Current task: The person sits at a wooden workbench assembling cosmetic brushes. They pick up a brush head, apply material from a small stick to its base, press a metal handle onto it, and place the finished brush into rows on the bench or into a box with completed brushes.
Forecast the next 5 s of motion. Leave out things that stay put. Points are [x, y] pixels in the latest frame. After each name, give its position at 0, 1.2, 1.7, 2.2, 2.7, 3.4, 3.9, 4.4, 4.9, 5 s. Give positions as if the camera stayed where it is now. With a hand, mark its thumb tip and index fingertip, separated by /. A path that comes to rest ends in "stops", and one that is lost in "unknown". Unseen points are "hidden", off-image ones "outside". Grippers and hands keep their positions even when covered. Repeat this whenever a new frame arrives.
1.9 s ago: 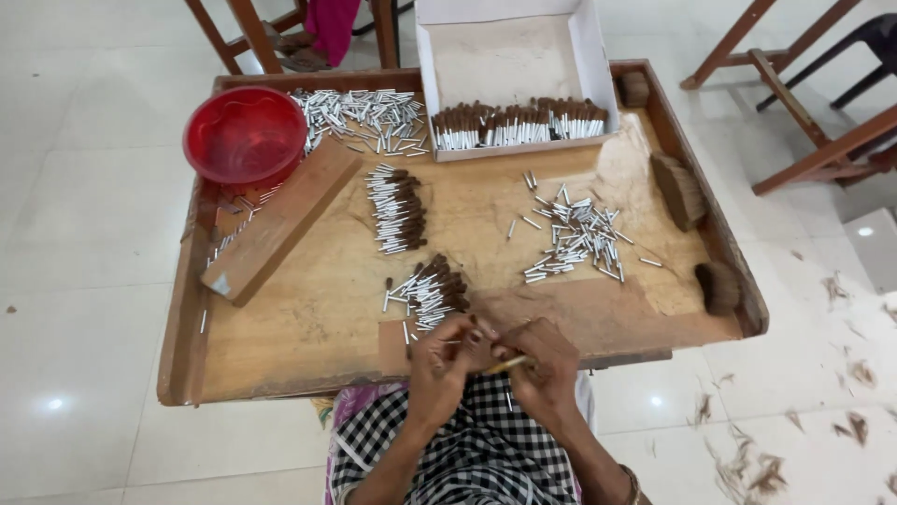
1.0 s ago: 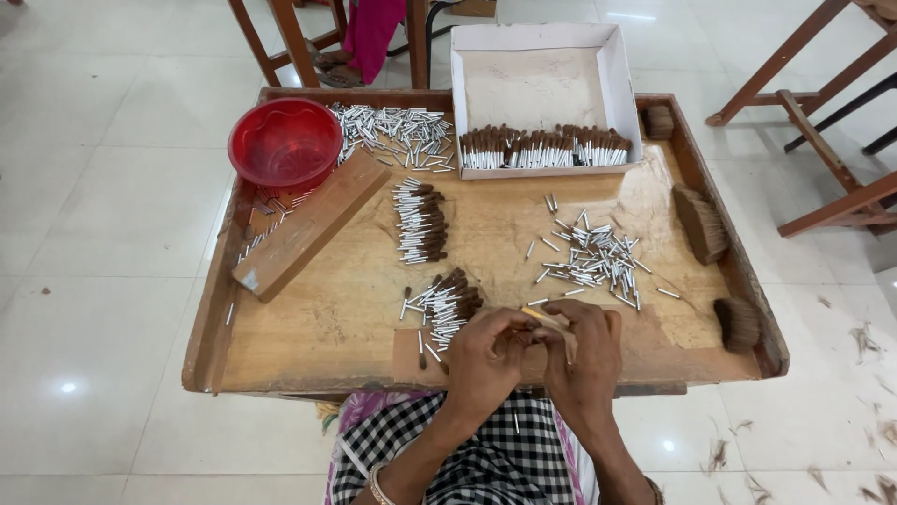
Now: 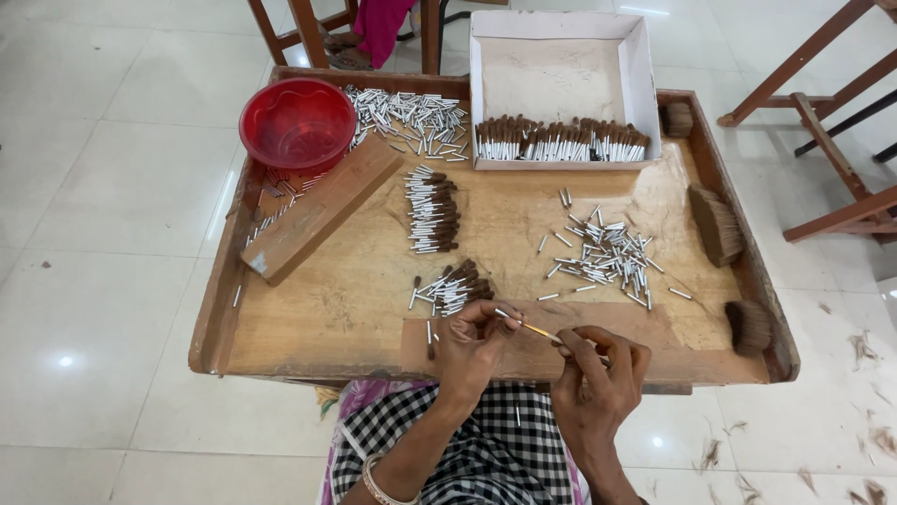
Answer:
thin yellow-tipped stick: [552, 337] hidden [551, 291] [547, 332] [543, 335] [584, 341] [596, 313] [607, 290] [553, 304] [562, 328]
brush head with metal ferrule: [506, 316] [526, 324] hidden hidden hidden hidden hidden hidden hidden hidden
brush head with metal ferrule: hidden hidden hidden [500, 318] [504, 318] [520, 324] [533, 331] [489, 348] hidden hidden
left hand: [517, 323]/[515, 316] [527, 339]/[529, 335] [493, 315]/[491, 291] [512, 322]/[509, 316] [512, 326]/[516, 323] [526, 341]/[533, 328] [526, 342]/[533, 338] [470, 316]/[480, 300] [518, 332]/[524, 320] [515, 326]/[511, 318]
right hand: [574, 352]/[564, 332] [532, 342]/[532, 347] [561, 316]/[559, 307] [572, 345]/[562, 331] [555, 338]/[548, 333] [561, 336]/[553, 319] [549, 339]/[549, 333] [603, 302]/[614, 284] [562, 331]/[561, 306] [584, 339]/[575, 330]

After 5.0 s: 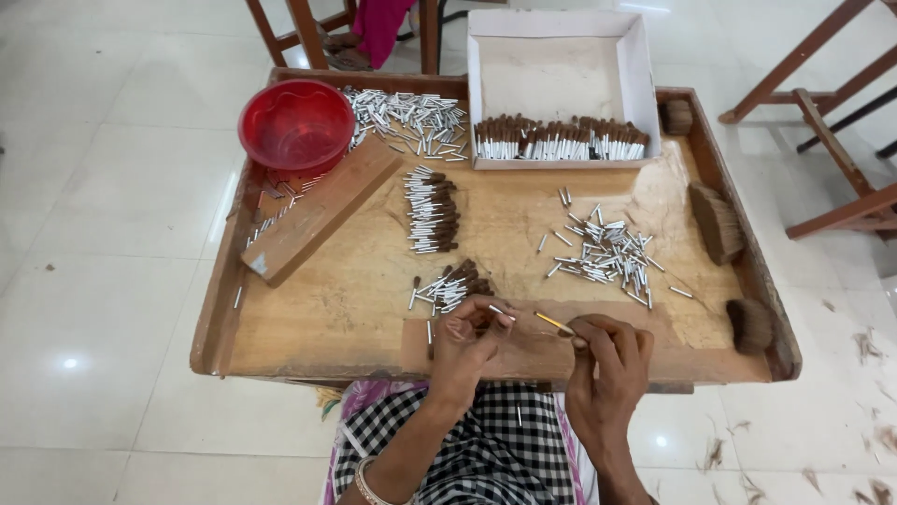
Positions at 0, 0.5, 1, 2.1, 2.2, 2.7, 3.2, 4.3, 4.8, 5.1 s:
thin yellow-tipped stick: [559, 325] [546, 339] [615, 364] [523, 320] [556, 316] [548, 323] [615, 341] [557, 296] [543, 329] [539, 328]
brush head with metal ferrule: [500, 313] [512, 324] [539, 345] hidden hidden hidden hidden hidden hidden hidden
brush head with metal ferrule: hidden hidden hidden hidden hidden [511, 306] [545, 330] hidden hidden hidden
brush head with metal ferrule: hidden hidden hidden hidden hidden hidden hidden [543, 317] [500, 310] [499, 312]
left hand: [513, 324]/[508, 317] [522, 328]/[520, 321] [537, 353]/[543, 343] [508, 323]/[523, 292] [521, 319]/[531, 299] [525, 313]/[520, 306] [537, 345]/[544, 332] [524, 326]/[529, 306] [503, 313]/[503, 310] [504, 315]/[504, 312]
right hand: [581, 337]/[573, 327] [558, 344]/[549, 337] [551, 340]/[550, 336] [547, 311]/[531, 299] [561, 316]/[548, 300] [569, 333]/[562, 322] [553, 333]/[550, 329] [548, 315]/[544, 308] [570, 344]/[559, 329] [559, 338]/[551, 324]

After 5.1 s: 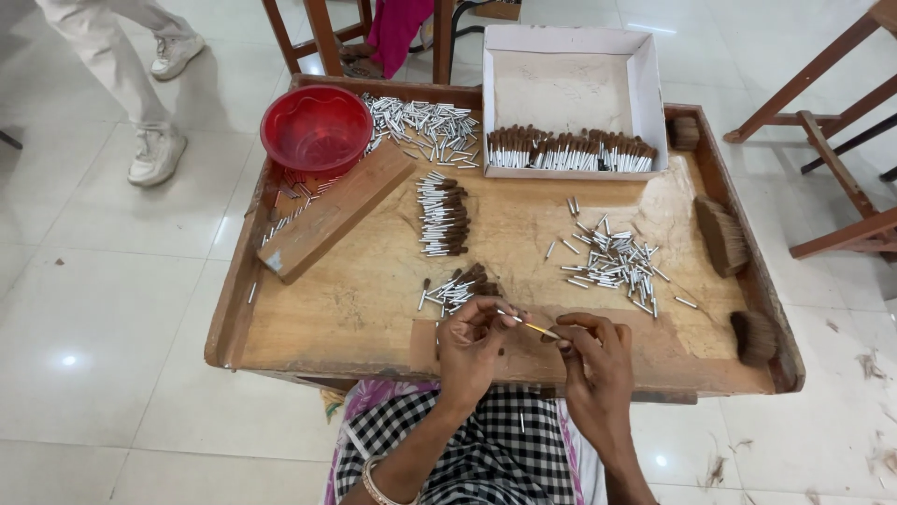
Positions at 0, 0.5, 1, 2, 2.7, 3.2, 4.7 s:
thin yellow-tipped stick: [547, 332] [610, 338] [559, 308] [544, 331] [579, 334] [585, 325] [558, 325]
brush head with metal ferrule: [507, 316] [543, 336] [494, 352] hidden hidden hidden hidden
left hand: [512, 319]/[513, 316] [535, 352]/[543, 343] [480, 321]/[491, 307] [515, 328]/[519, 320] [517, 338]/[524, 324] [527, 343]/[527, 336] [531, 313]/[528, 306]
right hand: [566, 343]/[558, 328] [553, 339]/[545, 336] [572, 325]/[561, 310] [543, 336]/[543, 330] [555, 343]/[552, 334] [561, 336]/[540, 323] [580, 336]/[573, 323]

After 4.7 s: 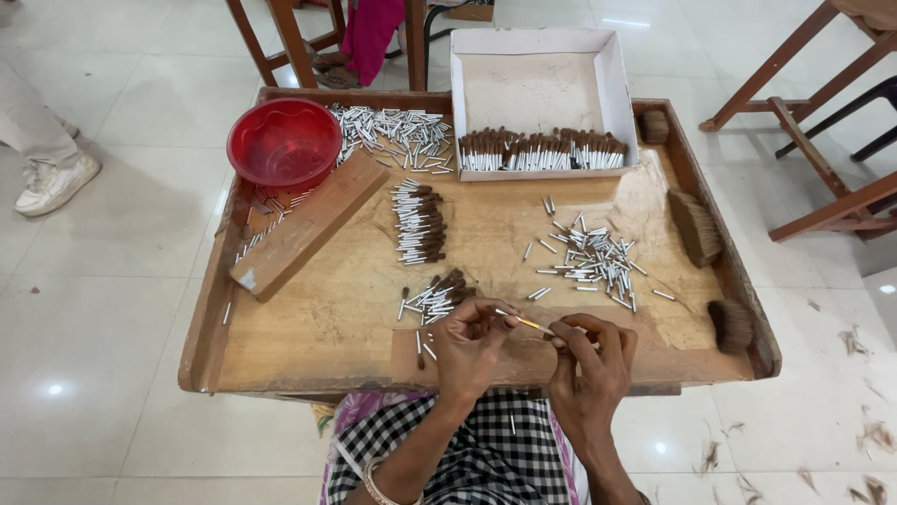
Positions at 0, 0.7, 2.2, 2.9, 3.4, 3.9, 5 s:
thin yellow-tipped stick: [541, 328] [591, 342] [512, 452] [447, 374] [511, 348] [530, 343] [423, 262]
brush head with metal ferrule: [505, 314] [529, 343] [460, 353] stops
left hand: [514, 317]/[511, 310] [526, 352]/[533, 344] [429, 439]/[434, 432] [407, 365]/[418, 353] [413, 329]/[414, 312] [414, 315]/[412, 306] [360, 306]/[360, 291]
right hand: [563, 338]/[555, 325] [542, 338]/[533, 335] [532, 452]/[520, 442] [459, 386]/[460, 370] [510, 340]/[510, 327] [527, 333]/[524, 320] [441, 268]/[436, 258]

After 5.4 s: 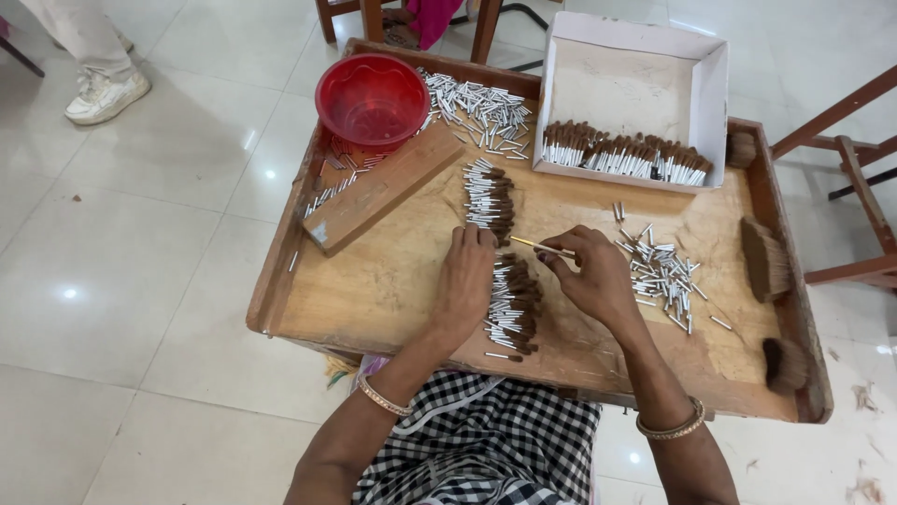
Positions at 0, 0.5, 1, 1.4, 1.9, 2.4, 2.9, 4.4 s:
thin yellow-tipped stick: [542, 247] [544, 241] [512, 252] [527, 278] [519, 315] [506, 345] [507, 344] [517, 245]
left hand: [479, 262]/[486, 242] [481, 260]/[478, 244] [466, 300]/[455, 271] [452, 270]/[446, 244] [481, 329]/[471, 280] [473, 316]/[475, 290] [425, 358]/[446, 328] [473, 263]/[478, 227]
right hand: [544, 257]/[544, 244] [545, 253]/[541, 237] [523, 261]/[513, 245] [532, 290]/[524, 268] [522, 348]/[519, 294] [530, 347]/[514, 318] [535, 342]/[516, 315] [539, 261]/[522, 239]

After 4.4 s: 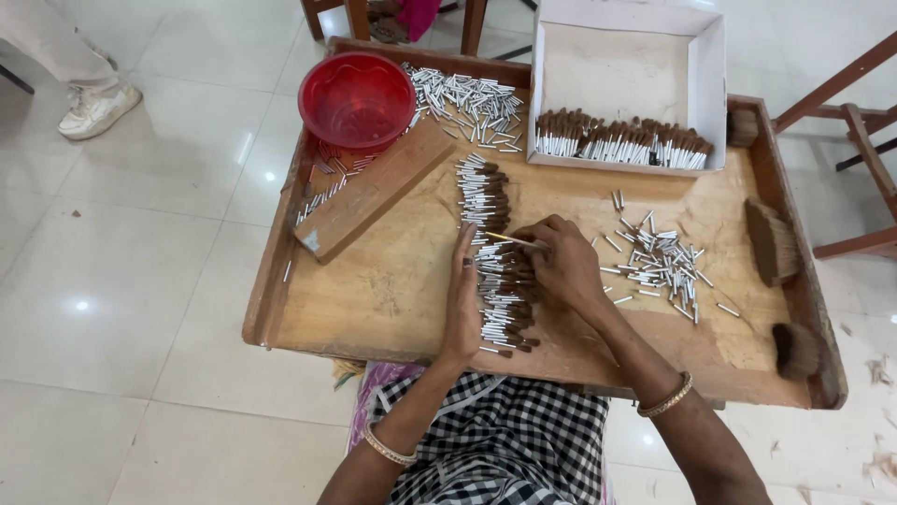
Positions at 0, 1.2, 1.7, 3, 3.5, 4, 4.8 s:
thin yellow-tipped stick: [513, 240] [500, 285] [517, 254] [587, 245] stops
left hand: [467, 263]/[471, 224] [452, 256]/[473, 219] [456, 260]/[477, 221] [456, 254]/[469, 210] [438, 265]/[465, 225] [447, 263]/[473, 224] [450, 265]/[466, 224]
right hand: [536, 254]/[518, 233] [520, 290]/[502, 266] [529, 265]/[516, 242] [572, 288]/[573, 243] [509, 347]/[514, 283] [507, 343]/[505, 292] [516, 285]/[523, 233]

